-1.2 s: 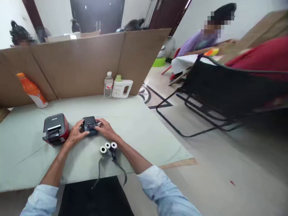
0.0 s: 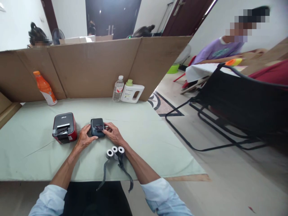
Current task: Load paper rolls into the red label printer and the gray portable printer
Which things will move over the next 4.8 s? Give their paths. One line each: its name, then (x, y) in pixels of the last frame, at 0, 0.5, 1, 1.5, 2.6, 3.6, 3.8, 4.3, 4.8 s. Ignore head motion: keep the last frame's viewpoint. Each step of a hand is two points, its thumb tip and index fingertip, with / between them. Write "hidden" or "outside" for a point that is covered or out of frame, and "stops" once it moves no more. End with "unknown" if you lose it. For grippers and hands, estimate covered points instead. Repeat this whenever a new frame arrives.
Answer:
left hand: (97, 137)/(92, 125) (96, 137)/(93, 124) (89, 125)/(91, 126) (91, 123)/(90, 124) (90, 124)/(89, 123) (90, 125)/(90, 123) (90, 125)/(90, 123) (91, 124)/(90, 122) (93, 120)/(91, 116)
right hand: (103, 130)/(101, 124) (101, 132)/(101, 122) (99, 134)/(100, 122) (99, 135)/(99, 122) (99, 135)/(99, 122) (99, 135)/(101, 120) stops

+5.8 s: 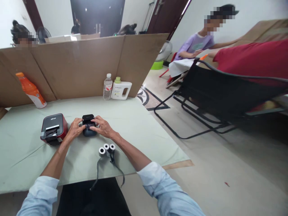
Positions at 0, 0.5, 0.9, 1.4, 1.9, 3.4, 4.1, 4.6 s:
white paper roll with dark strip: (102, 152) (102, 152) (102, 152) (102, 152) (102, 152) (97, 141) (95, 128) (93, 129)
thin black paper roll: (88, 123) (86, 122) (86, 118) (112, 132) (117, 143) hidden (118, 146) (118, 146)
left hand: (85, 126)/(85, 122) (86, 124)/(86, 122) (86, 122)/(83, 117) (110, 132)/(115, 133) (115, 144)/(122, 148) (93, 145)/(94, 139) (84, 126)/(87, 126) (83, 124)/(87, 117)
right hand: (90, 128)/(89, 122) (91, 122)/(89, 122) (90, 117)/(86, 117) (126, 137)/(125, 138) (124, 164)/(124, 159) (106, 138)/(104, 134) (97, 128)/(99, 127) (95, 129)/(96, 126)

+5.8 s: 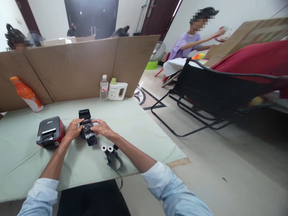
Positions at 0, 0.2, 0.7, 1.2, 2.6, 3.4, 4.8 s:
gray portable printer: (86, 126) (86, 126) (85, 126) (86, 127) (86, 128) (87, 129) (108, 123)
left hand: (81, 126)/(86, 119) (80, 125)/(86, 119) (80, 126)/(86, 120) (86, 124)/(87, 122) (81, 133)/(84, 125) (83, 138)/(84, 125) (103, 132)/(102, 118)
right hand: (89, 129)/(91, 123) (89, 133)/(90, 130) (89, 132)/(89, 131) (88, 133)/(90, 132) (92, 137)/(91, 137) (97, 132)/(89, 125) (117, 126)/(112, 120)

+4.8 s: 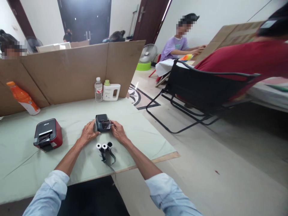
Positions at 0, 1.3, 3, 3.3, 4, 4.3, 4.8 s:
red label printer: (48, 134) (47, 137) (64, 127) (81, 126) stops
left hand: (99, 132)/(97, 119) (43, 140)/(40, 135) (62, 129)/(60, 123) (79, 128)/(77, 121) (76, 128)/(75, 122) (76, 126)/(75, 122) (76, 130)/(77, 124)
right hand: (112, 126)/(108, 121) (107, 121)/(105, 117) (74, 137)/(70, 131) (92, 134)/(86, 131) (95, 130)/(90, 126) (94, 130)/(90, 128) (94, 128)/(89, 123)

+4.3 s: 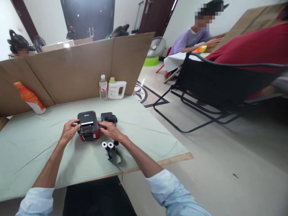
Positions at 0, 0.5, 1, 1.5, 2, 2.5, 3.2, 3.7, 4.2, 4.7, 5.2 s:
white paper roll with dark strip: (104, 146) (104, 146) (104, 146) (104, 146) (104, 146) (104, 146) (104, 146) (104, 146) (105, 145) (105, 144) (90, 145)
white paper roll with long dark strip: hidden hidden hidden hidden hidden (87, 125) (82, 121) (108, 130) (124, 141) (121, 140) (106, 143)
left hand: (81, 124)/(80, 121) (81, 128)/(82, 123) (83, 138)/(82, 123) (81, 136)/(81, 125) (81, 135)/(81, 129) (82, 136)/(82, 129) (85, 123)/(83, 122) (109, 129)/(114, 131) (125, 144)/(129, 144) (109, 149)/(109, 140) (93, 148)/(97, 145)
right hand: (100, 128)/(95, 127) (99, 126)/(94, 121) (94, 138)/(93, 119) (95, 136)/(91, 122) (94, 136)/(92, 119) (94, 135)/(91, 119) (83, 111)/(80, 114) (131, 128)/(133, 132) (153, 141)/(147, 134) (120, 144)/(116, 138) (103, 146)/(104, 147)

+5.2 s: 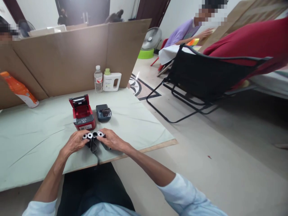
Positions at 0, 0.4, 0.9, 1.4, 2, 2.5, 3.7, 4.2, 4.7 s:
white paper roll with dark strip: (90, 136) (90, 136) (90, 136) (87, 137) (81, 115) (81, 114) (81, 118) hidden hidden
left hand: (88, 139)/(92, 136) (80, 142)/(87, 138) (87, 142)/(89, 135) (86, 139)/(90, 135) (78, 118)/(79, 113) (77, 114)/(79, 111) (73, 112)/(71, 104) (78, 124)/(71, 104) (77, 128)/(77, 118)
right hand: (97, 137)/(99, 138) (99, 137)/(99, 131) (100, 138)/(99, 130) (99, 134)/(97, 128) (83, 118)/(83, 112) (84, 115)/(83, 109) (87, 125)/(81, 121) (86, 130)/(83, 125) (87, 130)/(83, 125)

